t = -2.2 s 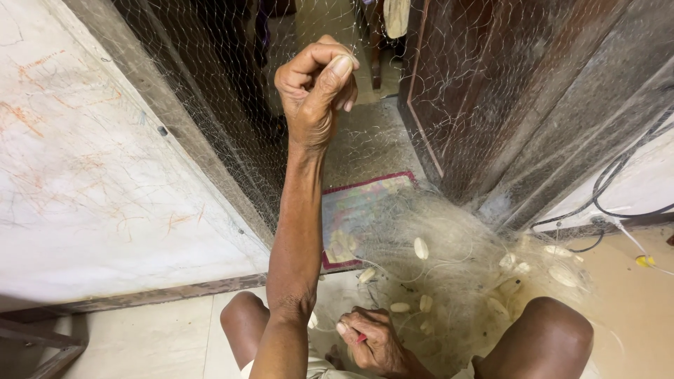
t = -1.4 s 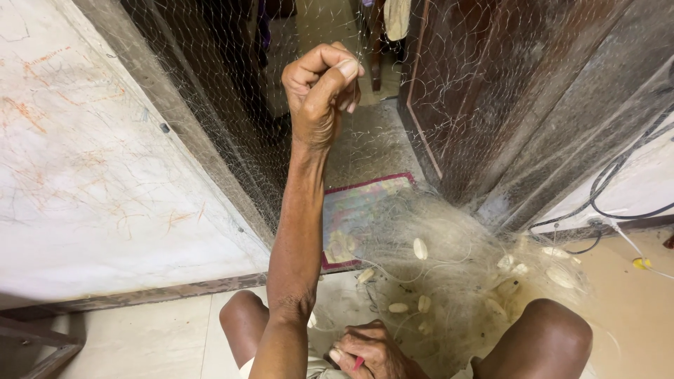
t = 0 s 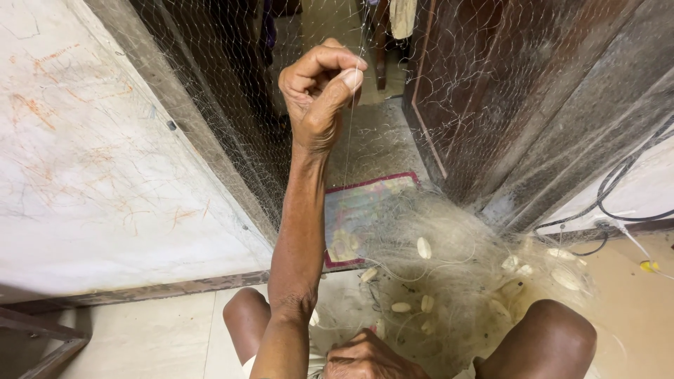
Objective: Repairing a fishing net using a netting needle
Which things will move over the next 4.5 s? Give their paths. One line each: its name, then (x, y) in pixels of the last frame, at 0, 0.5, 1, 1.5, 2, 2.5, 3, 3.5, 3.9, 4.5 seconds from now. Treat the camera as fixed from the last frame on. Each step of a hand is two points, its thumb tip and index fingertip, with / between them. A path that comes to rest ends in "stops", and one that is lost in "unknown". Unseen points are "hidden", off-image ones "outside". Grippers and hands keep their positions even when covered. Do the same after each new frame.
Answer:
pink netting needle: hidden hidden (369, 333) (368, 372) (371, 368) (499, 256) (530, 105) (486, 34) (494, 32) (441, 34)
clear nylon fishing net with floats: (398, 158) (402, 159) (403, 155) (394, 151) (391, 150) (379, 150) (381, 154) (386, 153) stops
left hand: (356, 78)/(359, 70) (360, 78)/(360, 65) (335, 44)/(345, 45) (302, 27)/(315, 23) (306, 29)/(324, 23) (325, 33)/(337, 27) (350, 46)/(355, 37) (368, 53)/(370, 49) (353, 48)/(358, 41) (350, 42)/(359, 38)

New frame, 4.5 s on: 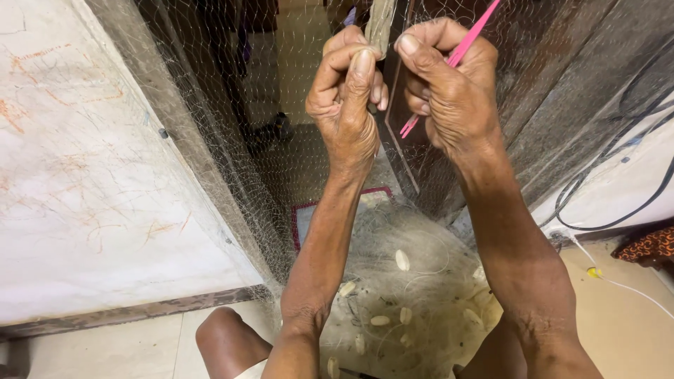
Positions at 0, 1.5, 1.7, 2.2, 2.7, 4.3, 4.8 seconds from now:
pink netting needle: (453, 61) (465, 83) (465, 79) (403, 59) (400, 54) (311, 142) hidden
clear nylon fishing net with floats: (397, 161) (398, 164) (398, 164) (397, 167) (395, 170) (417, 155) (395, 158)
left hand: (369, 63)/(377, 60) (376, 76)/(383, 76) (376, 78)/(386, 76) (390, 77)/(394, 70) (390, 72)/(394, 68) (381, 100)/(385, 99) (377, 64)/(379, 68)
right hand: (408, 48)/(407, 49) (430, 76)/(436, 64) (432, 77)/(435, 67) (426, 50)/(411, 44) (413, 40)/(421, 38) (276, 145)/(262, 146) (494, 17)/(470, 37)

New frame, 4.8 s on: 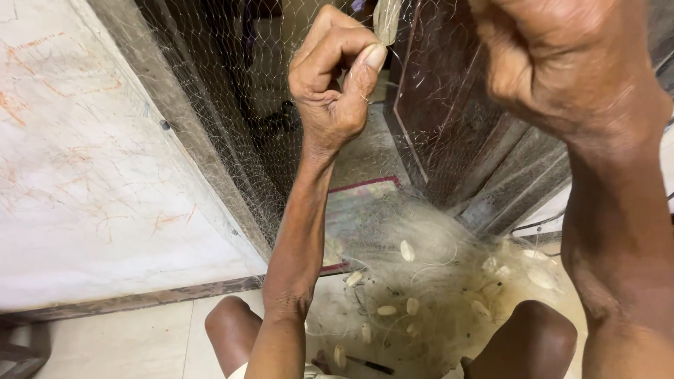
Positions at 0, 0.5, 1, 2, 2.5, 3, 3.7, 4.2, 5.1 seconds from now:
pink netting needle: hidden hidden (445, 41) (401, 70) (464, 114) (476, 126) (475, 217) (577, 230) (621, 291)
left hand: (380, 54)/(382, 58) (375, 66)/(379, 73) (376, 63)/(378, 70) (387, 63)/(391, 66) (384, 63)/(387, 70) (386, 63)/(389, 70) (381, 64)/(385, 72) (361, 58)/(363, 66) (357, 56)/(357, 66)
right hand: (505, 2)/(479, 24) outside/(532, 31) (477, 43)/(462, 30) (446, 64)/(450, 68) (439, 132)/(438, 126) (443, 153)/(451, 133) (432, 180)/(447, 177) (671, 302)/(670, 306) (599, 278)/(596, 273)

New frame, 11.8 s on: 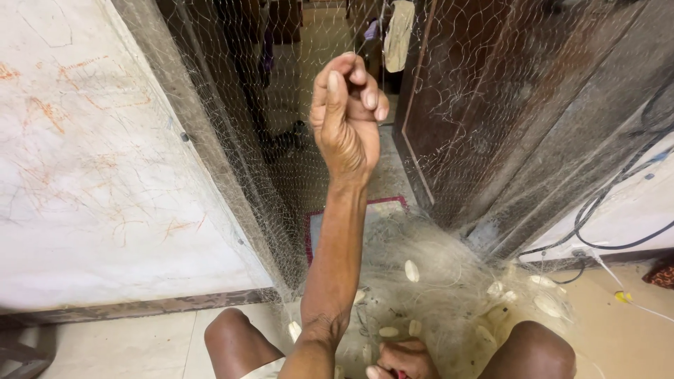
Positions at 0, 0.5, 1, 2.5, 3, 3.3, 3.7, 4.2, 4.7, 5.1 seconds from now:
pink netting needle: hidden (378, 370) (376, 363) hidden hidden hidden hidden (610, 242) (513, 42) (435, 26)
clear nylon fishing net with floats: (400, 168) (397, 173) (395, 174) (408, 168) (411, 169) (415, 168) (414, 166) (395, 172) (387, 170) (384, 167)
left hand: (337, 82)/(347, 63) (307, 74)/(323, 50) (347, 73)/(351, 53) (369, 98)/(336, 47) (384, 101)/(372, 84) (389, 94)/(381, 76) (369, 73)/(365, 64) (357, 79)/(353, 67) (368, 81)/(364, 71) (383, 87)/(377, 74)

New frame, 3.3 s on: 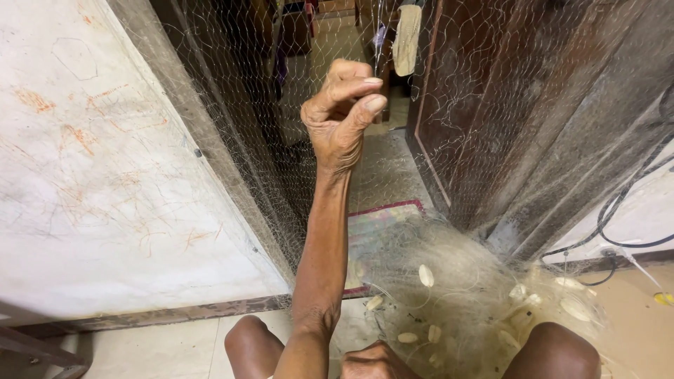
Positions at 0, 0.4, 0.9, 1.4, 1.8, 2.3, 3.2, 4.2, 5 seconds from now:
pink netting needle: hidden hidden (614, 243) (494, 48) (422, 36) (413, 42) (401, 51) (426, 38) (453, 39)
clear nylon fishing net with floats: (406, 173) (407, 171) (390, 177) (382, 175) (377, 173) (376, 172) (376, 178) (378, 176) (385, 170)
left hand: (378, 103)/(369, 87) (359, 84)/(354, 76) (350, 90)/(346, 79) (360, 92)/(356, 83) (374, 97)/(366, 85) (377, 95)/(371, 84) (374, 101)/(365, 88) (374, 106)/(365, 97) (395, 112)/(390, 104)

